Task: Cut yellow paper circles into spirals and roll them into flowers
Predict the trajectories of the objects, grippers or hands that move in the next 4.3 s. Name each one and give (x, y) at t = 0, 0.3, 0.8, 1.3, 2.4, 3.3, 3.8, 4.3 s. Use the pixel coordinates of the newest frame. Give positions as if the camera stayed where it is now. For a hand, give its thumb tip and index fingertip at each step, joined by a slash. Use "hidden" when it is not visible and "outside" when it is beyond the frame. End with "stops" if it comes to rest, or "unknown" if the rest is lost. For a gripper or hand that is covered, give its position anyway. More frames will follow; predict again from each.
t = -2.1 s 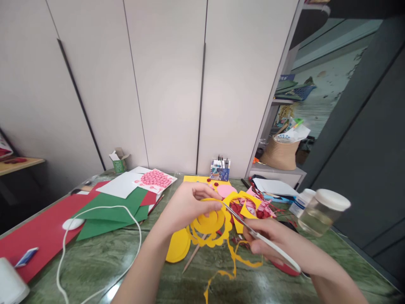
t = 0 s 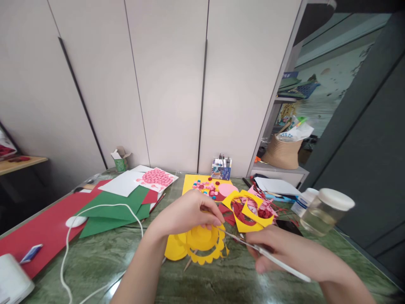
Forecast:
white-handled scissors: (265, 253) (264, 254) (261, 236) (262, 232) (260, 228) (261, 234) (263, 238) (262, 239)
yellow scalloped paper spiral: (203, 237) (202, 239) (212, 218) (229, 212) (231, 213) (216, 221) (213, 224) (211, 228)
left hand: (219, 222)/(225, 226) (217, 225)/(225, 230) (223, 199)/(227, 200) (230, 188)/(229, 186) (231, 190)/(230, 190) (228, 201)/(222, 199) (221, 204)/(223, 202) (225, 207)/(225, 208)
right hand: (252, 271)/(263, 266) (250, 272)/(262, 267) (250, 244)/(246, 247) (259, 232)/(237, 217) (254, 226)/(253, 233) (253, 242)/(252, 243) (254, 249)/(261, 248) (253, 249)/(257, 249)

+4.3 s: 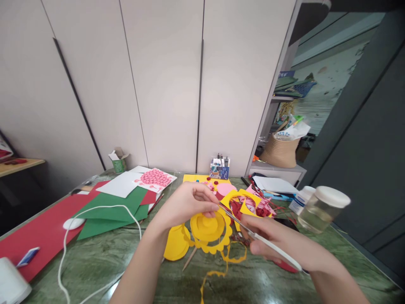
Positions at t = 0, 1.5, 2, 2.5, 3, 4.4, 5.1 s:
white-handled scissors: (258, 237) (258, 244) (253, 227) (252, 224) (252, 226) (254, 235) (259, 249)
yellow scalloped paper spiral: (207, 227) (202, 232) (223, 210) (227, 210) (225, 211) (207, 228) (200, 243)
left hand: (221, 207)/(221, 207) (216, 216)/(220, 217) (224, 188)/(223, 185) (226, 188)/(223, 186) (225, 189)/(222, 188) (216, 207)/(217, 204) (214, 227)/(217, 226)
right hand: (248, 247)/(253, 247) (249, 261)/(254, 250) (248, 226)/(238, 230) (245, 225)/(237, 229) (246, 227)/(240, 232) (244, 244)/(258, 246) (248, 268)/(257, 261)

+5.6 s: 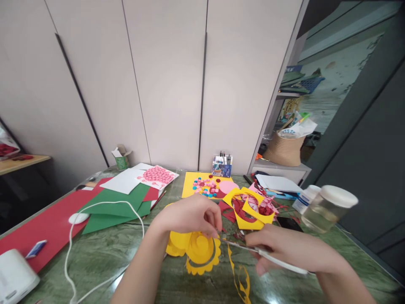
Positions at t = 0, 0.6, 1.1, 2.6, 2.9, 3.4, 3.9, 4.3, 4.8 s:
white-handled scissors: (263, 254) (264, 243) (266, 236) (270, 231) (272, 230) (271, 231) (271, 226) (271, 218) (274, 217)
yellow scalloped paper spiral: (201, 247) (207, 226) (211, 217) (220, 207) (218, 202) (217, 203) (222, 196) (224, 185) (227, 177)
left hand: (216, 239)/(220, 235) (219, 219)/(226, 214) (208, 200)/(212, 200) (222, 188)/(222, 192) (211, 176)/(206, 178) (207, 185)/(216, 179) (217, 190)/(219, 174) (224, 198)/(227, 195) (220, 187)/(222, 187)
right hand: (255, 275)/(264, 265) (253, 255)/(263, 255) (254, 247)/(260, 247) (255, 237)/(260, 240) (256, 237)/(268, 242) (254, 238)/(267, 242) (254, 230)/(266, 236) (255, 221)/(267, 228) (257, 215)/(271, 224)

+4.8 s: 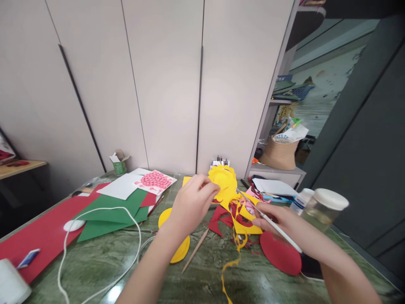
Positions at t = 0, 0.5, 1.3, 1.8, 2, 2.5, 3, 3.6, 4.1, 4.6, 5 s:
white-handled scissors: (267, 220) (266, 220) (260, 221) (260, 222) (261, 222) (258, 221) (256, 222) (254, 224) (253, 225) (250, 232) (251, 234)
yellow scalloped paper spiral: (222, 182) (222, 183) (217, 188) (218, 184) (217, 190) (214, 188) (213, 189) (222, 193) (214, 188) (208, 199) (205, 202)
left hand: (215, 191)/(217, 191) (216, 192)/(220, 191) (206, 186)/(214, 184) (206, 186)/(217, 184) (207, 188)/(219, 188) (200, 181)/(205, 181) (209, 181)/(205, 177) (214, 191)/(228, 182) (204, 184)/(210, 182) (207, 180)/(202, 188) (204, 177)/(199, 195)
right hand: (251, 218)/(264, 227) (248, 216)/(259, 226) (244, 219)/(248, 224) (244, 221)/(246, 221) (244, 222)/(247, 225) (243, 220)/(246, 224) (243, 222)/(243, 221) (240, 224)/(252, 230) (240, 225)/(252, 231) (237, 234)/(249, 238) (238, 238)/(248, 241)

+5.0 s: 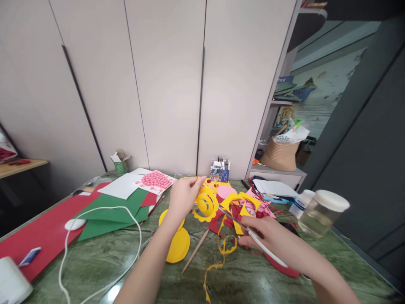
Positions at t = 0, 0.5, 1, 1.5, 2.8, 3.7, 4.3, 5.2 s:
white-handled scissors: (252, 235) (258, 231) (256, 229) (259, 235) (250, 219) (234, 239) (237, 238) (264, 209)
yellow scalloped paper spiral: (206, 203) (213, 201) (211, 202) (208, 208) (205, 222) (202, 220) (208, 216) (236, 216)
left hand: (205, 178)/(200, 196) (211, 184)/(209, 194) (216, 187)/(214, 191) (206, 187)/(218, 171) (207, 176)/(210, 188) (205, 174)/(208, 184) (211, 176)/(215, 182) (237, 208)/(237, 208)
right hand: (238, 238)/(249, 242) (243, 232)/(255, 238) (241, 233)/(257, 239) (244, 240)/(259, 247) (236, 219)/(245, 224) (228, 234)/(222, 240) (226, 233)/(222, 237) (241, 208)/(252, 207)

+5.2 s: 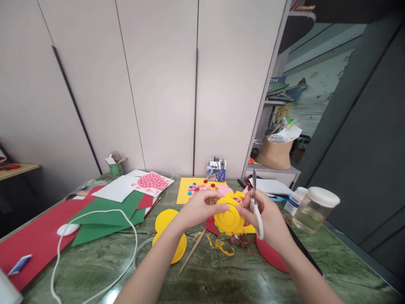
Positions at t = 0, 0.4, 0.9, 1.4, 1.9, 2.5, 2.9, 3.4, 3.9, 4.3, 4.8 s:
white-handled scissors: (256, 207) (261, 204) (266, 200) (258, 204) (256, 208) (270, 209) (250, 220) (254, 225) stops
yellow scalloped paper spiral: (229, 215) (228, 210) (227, 201) (225, 206) (225, 209) (217, 194) (209, 184) (213, 191) (214, 191) (208, 186) (212, 190)
left hand: (230, 207)/(231, 207) (225, 204)/(228, 190) (217, 192)/(219, 177) (212, 205)/(226, 188) (225, 205)/(230, 191) (218, 189)/(220, 192) (205, 178)/(210, 176) (208, 179)/(216, 182) (208, 180)/(216, 182) (202, 175)/(210, 176) (206, 180)/(214, 182)
right hand: (234, 206)/(245, 205) (237, 202)/(249, 204) (243, 203)/(252, 201) (235, 204)/(247, 205) (238, 207)/(245, 208) (250, 202)/(252, 202) (237, 217)/(235, 225) (239, 221)/(236, 230) (241, 221)/(236, 230) (244, 224)/(239, 235) (244, 223)/(240, 234)

